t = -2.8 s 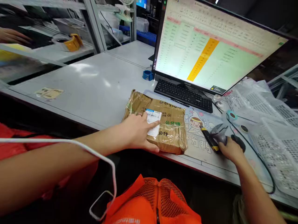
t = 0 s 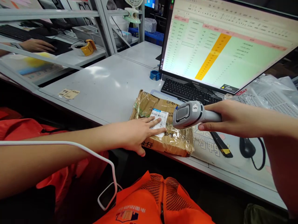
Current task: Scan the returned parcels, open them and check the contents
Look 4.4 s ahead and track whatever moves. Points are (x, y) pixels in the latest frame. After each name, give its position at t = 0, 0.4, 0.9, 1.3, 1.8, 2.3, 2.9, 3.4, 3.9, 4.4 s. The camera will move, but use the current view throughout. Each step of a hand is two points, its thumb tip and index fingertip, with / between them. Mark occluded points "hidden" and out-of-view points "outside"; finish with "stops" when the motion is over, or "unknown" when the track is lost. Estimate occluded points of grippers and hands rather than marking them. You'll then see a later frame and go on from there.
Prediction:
taped brown cardboard parcel: (163, 124) (162, 125) (166, 125) (166, 123) (166, 125) (167, 124) (166, 124) (156, 124) (179, 127) (178, 128)
gray handheld barcode scanner: (196, 115) (193, 107) (176, 104) (176, 103) (178, 101) (202, 112) (227, 114) (232, 133) (232, 138) (232, 138)
left hand: (141, 152)/(167, 129) (146, 146)/(162, 138) (150, 142)/(164, 139) (169, 146)/(174, 136) (165, 148)/(176, 145) (166, 146)/(177, 144) (166, 147)/(177, 144) (157, 142)/(167, 140) (190, 162)/(201, 152) (145, 84)/(146, 86)
right hand: (198, 129)/(202, 126) (189, 121)/(192, 118) (172, 114)/(181, 109) (173, 113)/(182, 109) (175, 110)/(185, 107) (208, 128)/(220, 128) (225, 122)/(231, 125) (230, 138)/(237, 134) (245, 145)/(248, 140) (246, 146)/(249, 139)

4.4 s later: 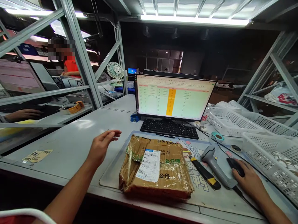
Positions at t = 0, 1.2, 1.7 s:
taped brown cardboard parcel: (155, 167) (153, 168) (148, 167)
left hand: (116, 132)/(120, 133) (128, 123)/(134, 136) (121, 122)/(129, 135)

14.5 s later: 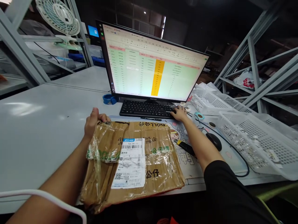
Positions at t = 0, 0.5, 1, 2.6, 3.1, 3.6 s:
right hand: (171, 113)/(173, 110) (169, 112)/(173, 110) (169, 109)/(170, 109) (174, 118)/(179, 111) (172, 114)/(177, 110) (158, 115)/(161, 110)

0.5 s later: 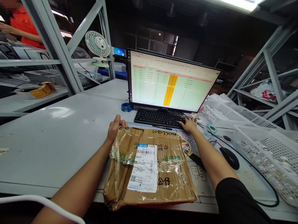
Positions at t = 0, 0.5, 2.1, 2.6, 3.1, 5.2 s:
right hand: (180, 121)/(183, 120) (180, 119)/(181, 118) (185, 128)/(190, 121) (183, 123)/(188, 120) (169, 124)/(172, 119) unknown

